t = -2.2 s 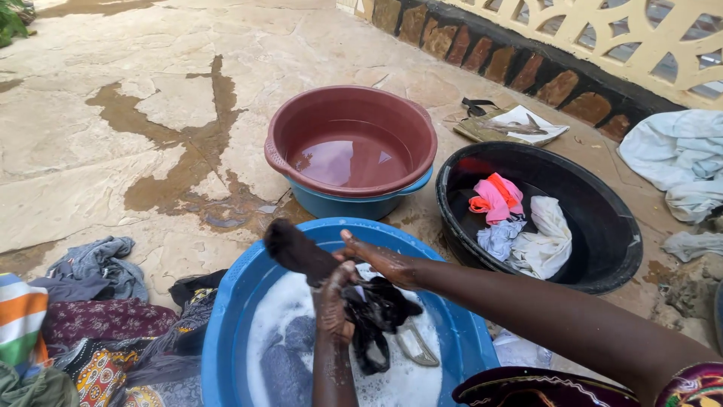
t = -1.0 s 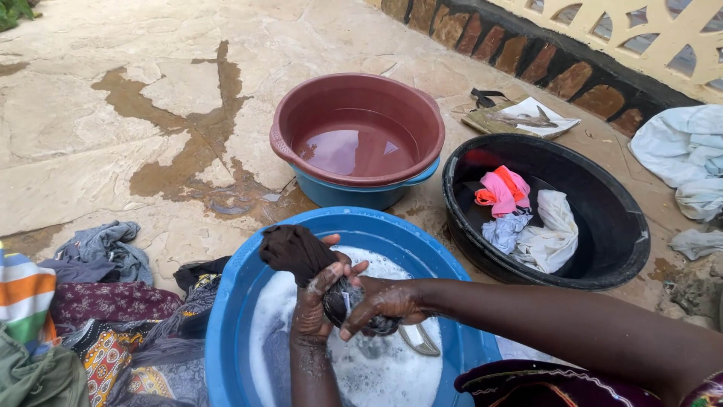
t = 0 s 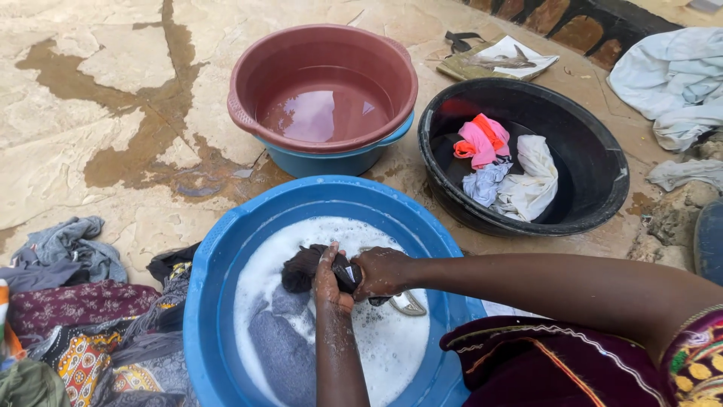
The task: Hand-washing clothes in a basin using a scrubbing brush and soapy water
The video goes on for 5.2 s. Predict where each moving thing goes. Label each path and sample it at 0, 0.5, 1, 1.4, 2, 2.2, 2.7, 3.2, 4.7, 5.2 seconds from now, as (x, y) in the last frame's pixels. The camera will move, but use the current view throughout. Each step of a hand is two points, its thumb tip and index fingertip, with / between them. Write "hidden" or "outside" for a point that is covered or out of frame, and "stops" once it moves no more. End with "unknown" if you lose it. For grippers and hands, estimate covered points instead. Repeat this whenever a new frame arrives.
dark brown-black garment: (322, 271) (360, 104) (355, 110) stops
black stretchy garment: hidden hidden hidden hidden hidden hidden hidden (356, 284) (351, 185) (362, 190)
scrubbing brush: (408, 303) (408, 303) (408, 303) (425, 258) (383, 242) (368, 238) (353, 235) (353, 235) hidden hidden
grey-blue garment: (282, 345) (282, 345) (282, 345) (282, 345) (345, 311) (350, 301) (366, 245) (342, 331) (369, 336) (369, 336)
left hand: (330, 244)/(335, 249) (331, 239)/(352, 238) (314, 241)/(322, 232) (317, 278)/(309, 268) (357, 295)/(337, 302) (333, 260)/(329, 283) (285, 210)/(293, 261) (267, 244)/(275, 259) (359, 258)/(345, 247) (272, 263)/(262, 274)
right hand: (355, 296)/(358, 282) (358, 107)/(372, 114) (373, 217)/(369, 207) (389, 286)/(388, 279) (395, 296)/(393, 290) (384, 289)/(373, 266) (359, 294)/(363, 281) (413, 353)/(409, 339) (342, 127)/(330, 115) (384, 86)/(379, 105)

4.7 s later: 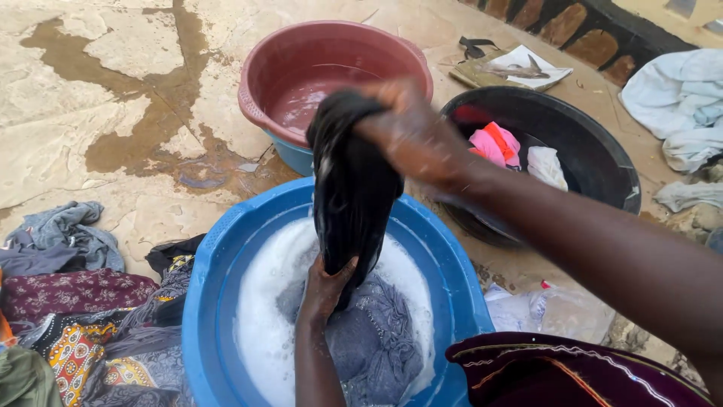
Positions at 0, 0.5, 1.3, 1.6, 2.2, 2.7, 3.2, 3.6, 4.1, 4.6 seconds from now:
black stretchy garment: (352, 187) (364, 192) (356, 279) (356, 273) (333, 226) (354, 253) (364, 274) (360, 250) (372, 275) (336, 280)
scrubbing brush: hidden hidden hidden hidden hidden hidden hidden hidden (290, 240) (349, 206)
left hand: (358, 259)/(343, 247) (269, 262)/(258, 273) (335, 235)/(326, 241) (320, 245)/(312, 245) (233, 244)/(243, 242) (283, 248)/(291, 251) (349, 283)/(352, 282) (365, 294)/(363, 289) (367, 290)/(362, 286) (288, 243)/(302, 261)
right hand: (348, 129)/(335, 117) (394, 88)/(387, 108) (352, 275)/(353, 263) (355, 229)/(353, 232) (396, 128)/(413, 154) (411, 165)/(434, 169) (276, 275)/(260, 269) (306, 296)/(281, 291) (313, 251)/(292, 227) (362, 234)/(348, 191)

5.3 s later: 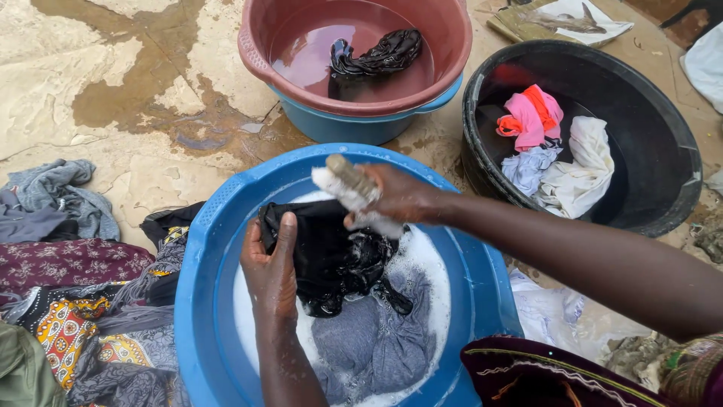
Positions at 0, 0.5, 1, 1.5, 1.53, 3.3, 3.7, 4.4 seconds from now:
black stretchy garment: (333, 258) (355, 211) (382, 190) (353, 241) (354, 237) (341, 259) (333, 270) (342, 246)
scrubbing brush: (357, 192) (518, 34) outside (374, 148) (376, 154) (333, 321) (365, 250) (338, 279)
left hand: (295, 218)/(288, 218) (280, 265)/(290, 270) (267, 238)/(267, 244) (327, 262)/(290, 249) (331, 262)/(289, 248) (304, 259)/(312, 283) (355, 251)/(362, 255) (322, 262)/(329, 249)
right hand: (345, 227)/(338, 188) (487, 44)/outside (457, 12)/outside (353, 178)/(368, 126) (353, 180)/(368, 131) (315, 324)/(300, 275) (334, 228)/(338, 196) (322, 263)/(315, 226)

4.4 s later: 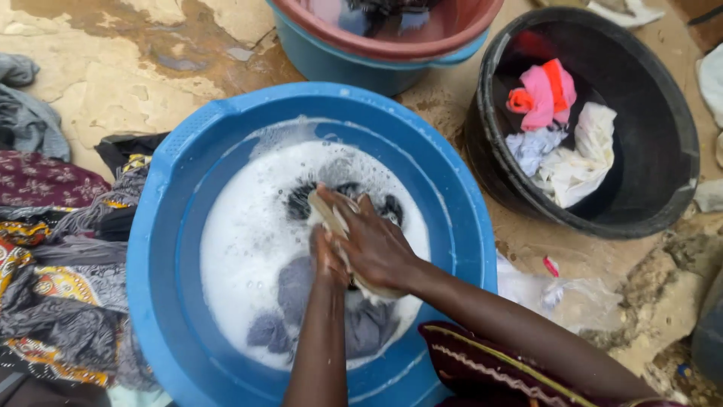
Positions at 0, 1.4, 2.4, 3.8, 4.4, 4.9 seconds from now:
black stretchy garment: (339, 206) (358, 270) (343, 238) (365, 275) (366, 258) (342, 238)
scrubbing brush: (345, 243) (353, 213) (386, 202) (338, 206) (355, 187) (395, 230)
left hand: (316, 220)/(323, 207) (335, 223)/(349, 220) (297, 203)/(289, 206) (362, 245)/(359, 231) (341, 215)/(347, 219) (281, 210)/(298, 204)
right hand: (331, 224)/(325, 181) (336, 207)/(337, 169) (372, 192)/(380, 145) (309, 196)/(295, 147) (332, 174)/(327, 132) (373, 219)/(371, 180)

